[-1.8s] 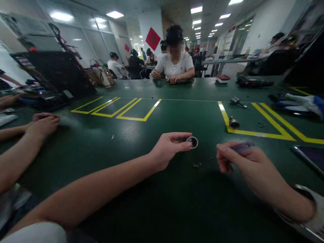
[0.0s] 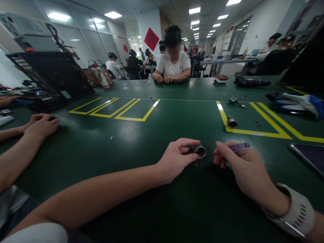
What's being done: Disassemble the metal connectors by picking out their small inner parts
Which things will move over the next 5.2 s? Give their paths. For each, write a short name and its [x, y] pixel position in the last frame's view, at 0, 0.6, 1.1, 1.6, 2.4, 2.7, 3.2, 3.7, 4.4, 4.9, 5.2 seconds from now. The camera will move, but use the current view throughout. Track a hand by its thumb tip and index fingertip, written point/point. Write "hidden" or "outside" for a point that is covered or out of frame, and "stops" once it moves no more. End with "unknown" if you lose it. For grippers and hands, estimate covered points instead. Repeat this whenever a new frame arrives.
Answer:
purple-handled screwdriver: [233, 148] [239, 148] [230, 149] [230, 149] [233, 161] [235, 160] [236, 158] [236, 157] [236, 160] [226, 171] [226, 174]
cylindrical metal connector: [199, 152] [199, 149] [196, 148] [195, 146] [194, 146] [193, 146] [192, 144] [191, 144] [191, 143] [191, 147] [190, 147]
left hand: [200, 159]/[202, 143] [198, 156]/[200, 141] [197, 154]/[197, 139] [197, 153]/[196, 138] [196, 152]/[195, 139] [195, 152]/[193, 138] [194, 151]/[193, 137] [195, 152]/[192, 136] [194, 152]/[191, 135] [194, 150]/[192, 140] [192, 150]/[190, 142]
right hand: [214, 144]/[214, 155] [223, 142]/[219, 150] [215, 145]/[210, 152] [215, 145]/[210, 150] [215, 155]/[209, 159] [216, 155]/[210, 159] [217, 151]/[210, 157] [218, 153]/[211, 155] [216, 154]/[210, 157] [208, 167]/[200, 163] [209, 168]/[200, 166]

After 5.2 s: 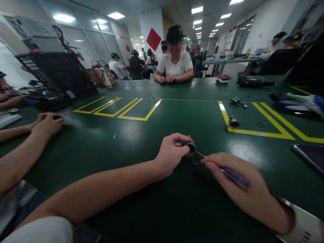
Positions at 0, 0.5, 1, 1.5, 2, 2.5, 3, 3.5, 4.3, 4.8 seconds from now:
purple-handled screwdriver: [226, 172] [223, 173] [232, 154] [231, 155] [235, 150] [239, 170] [233, 182] [230, 187] [239, 166] [239, 166]
cylindrical metal connector: [191, 146] [191, 147] [192, 141] [193, 140] [194, 144] [195, 147] [192, 151] stops
small metal ring: [197, 164] [197, 164] [197, 164] [209, 173] hidden hidden hidden hidden hidden hidden
left hand: [193, 149]/[192, 142] [193, 149]/[191, 142] [194, 148]/[195, 135] [195, 144]/[196, 134] [196, 147]/[197, 137] [199, 152]/[199, 140] [197, 153]/[199, 145] stops
right hand: [209, 167]/[201, 164] [207, 168]/[198, 165] [215, 150]/[213, 161] [212, 153]/[223, 172] [219, 147]/[220, 159] [218, 165]/[212, 166] [213, 175]/[206, 173] [212, 180]/[205, 177] [218, 161]/[213, 165] [218, 160]/[211, 163]

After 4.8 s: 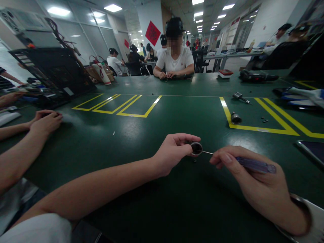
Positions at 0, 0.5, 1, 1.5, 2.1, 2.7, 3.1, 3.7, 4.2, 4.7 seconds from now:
purple-handled screwdriver: [243, 163] [231, 182] [234, 182] [233, 179] [231, 156] [224, 172] [230, 176] [228, 185] [224, 189] [225, 190]
cylindrical metal connector: [195, 148] [195, 149] [193, 149] [193, 150] [192, 144] [192, 144] [192, 146] [190, 149] [189, 150] [187, 143]
small metal ring: [195, 161] [195, 161] [195, 161] [195, 161] [195, 161] [197, 158] [194, 145] hidden hidden hidden
left hand: [198, 152]/[202, 140] [198, 150]/[200, 141] [196, 150]/[199, 142] [197, 149]/[197, 144] [195, 148]/[197, 137] [196, 149]/[196, 136] [198, 151]/[198, 137] [197, 148]/[197, 141] [195, 148]/[197, 142] [193, 149]/[197, 138]
right hand: [220, 156]/[213, 160] [212, 176]/[206, 173] [213, 175]/[205, 171] [211, 173]/[207, 172] [213, 153]/[211, 164] [211, 167]/[208, 172] [215, 171]/[207, 166] [212, 178]/[205, 173] [208, 179]/[201, 174] [212, 180]/[203, 179]

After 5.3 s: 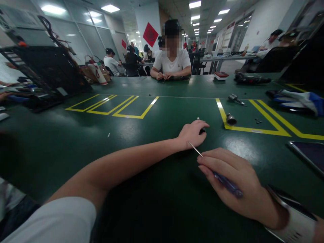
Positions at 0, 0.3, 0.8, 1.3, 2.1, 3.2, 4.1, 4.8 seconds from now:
purple-handled screwdriver: [219, 176] [232, 180] [235, 179] [236, 180] [235, 158] [225, 164] [221, 156] [221, 155]
cylindrical metal connector: [201, 130] [222, 125] [251, 120] [257, 122] [239, 99] stops
cylindrical metal connector: [231, 119] [231, 119] hidden hidden [181, 134] [187, 153] [185, 150] [184, 145]
left hand: [204, 133]/[209, 128] [233, 125]/[226, 111] [253, 124]/[252, 116] [260, 127]/[261, 118] [191, 142]/[184, 132] [189, 152]/[190, 153] [187, 151]/[189, 151] [183, 145]/[185, 146]
right hand: [205, 170]/[197, 167] [214, 170]/[205, 164] [215, 168]/[204, 163] [215, 169]/[204, 164] [217, 155]/[210, 153] [209, 160]/[203, 165] [209, 153]/[203, 160] [210, 149]/[203, 157]

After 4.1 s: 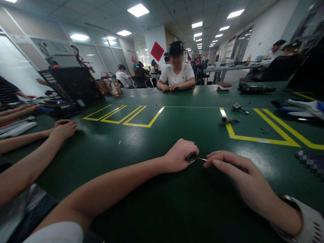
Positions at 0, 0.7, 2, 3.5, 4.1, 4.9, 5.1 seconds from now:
purple-handled screwdriver: [225, 164] [225, 163] [229, 168] [216, 160] [215, 156] [223, 161] [224, 161]
cylindrical metal connector: [191, 157] [189, 153] [188, 151] [190, 157] [191, 154] [187, 146] [185, 148]
left hand: [193, 159]/[195, 158] [189, 153]/[191, 154] [197, 160]/[194, 154] [194, 159]/[193, 159] [194, 154]/[193, 155] [192, 150]/[189, 145] [193, 155]/[192, 149]
right hand: [213, 160]/[208, 167] [214, 157]/[208, 164] [218, 162]/[210, 165] [215, 155]/[210, 159] [214, 150]/[209, 155] [215, 155]/[213, 163] [215, 156]/[212, 164]

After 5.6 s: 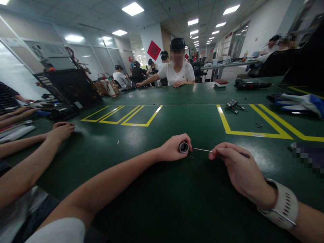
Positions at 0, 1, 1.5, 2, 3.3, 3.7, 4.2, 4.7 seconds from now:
purple-handled screwdriver: [223, 153] [209, 161] [209, 153] [212, 155] [216, 153] [216, 154] [219, 153] [220, 153]
cylindrical metal connector: [183, 148] [185, 149] [186, 152] [186, 151] [185, 148] [181, 140] [184, 145] [183, 144]
left hand: [188, 155]/[190, 148] [187, 150]/[189, 150] [188, 151]/[189, 152] [188, 151]/[189, 152] [185, 147]/[187, 148] [188, 145]/[185, 142] [191, 151]/[191, 148] [188, 149]/[190, 147]
right hand: [217, 147]/[213, 153] [202, 160]/[196, 159] [206, 149]/[202, 153] [204, 154]/[199, 157] [210, 149]/[208, 154] [208, 150]/[206, 156] [210, 148]/[209, 154] [213, 148]/[212, 154]

